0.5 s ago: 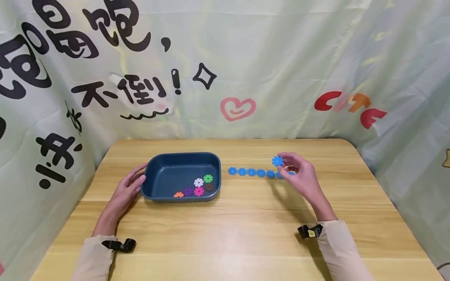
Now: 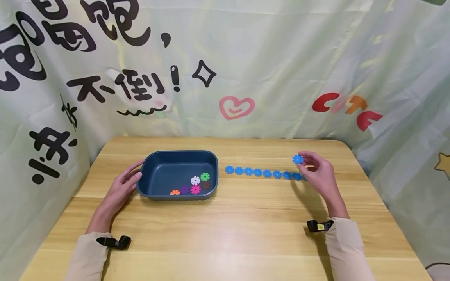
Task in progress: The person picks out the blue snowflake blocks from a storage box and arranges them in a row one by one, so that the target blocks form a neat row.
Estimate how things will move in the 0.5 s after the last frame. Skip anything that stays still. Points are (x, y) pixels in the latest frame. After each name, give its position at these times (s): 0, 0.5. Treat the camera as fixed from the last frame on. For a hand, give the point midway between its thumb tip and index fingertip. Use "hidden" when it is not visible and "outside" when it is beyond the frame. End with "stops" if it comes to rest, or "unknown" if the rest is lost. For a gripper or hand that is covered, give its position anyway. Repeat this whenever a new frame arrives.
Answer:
blue snowflake block: (298, 159) (312, 165)
right hand: (303, 160) (316, 167)

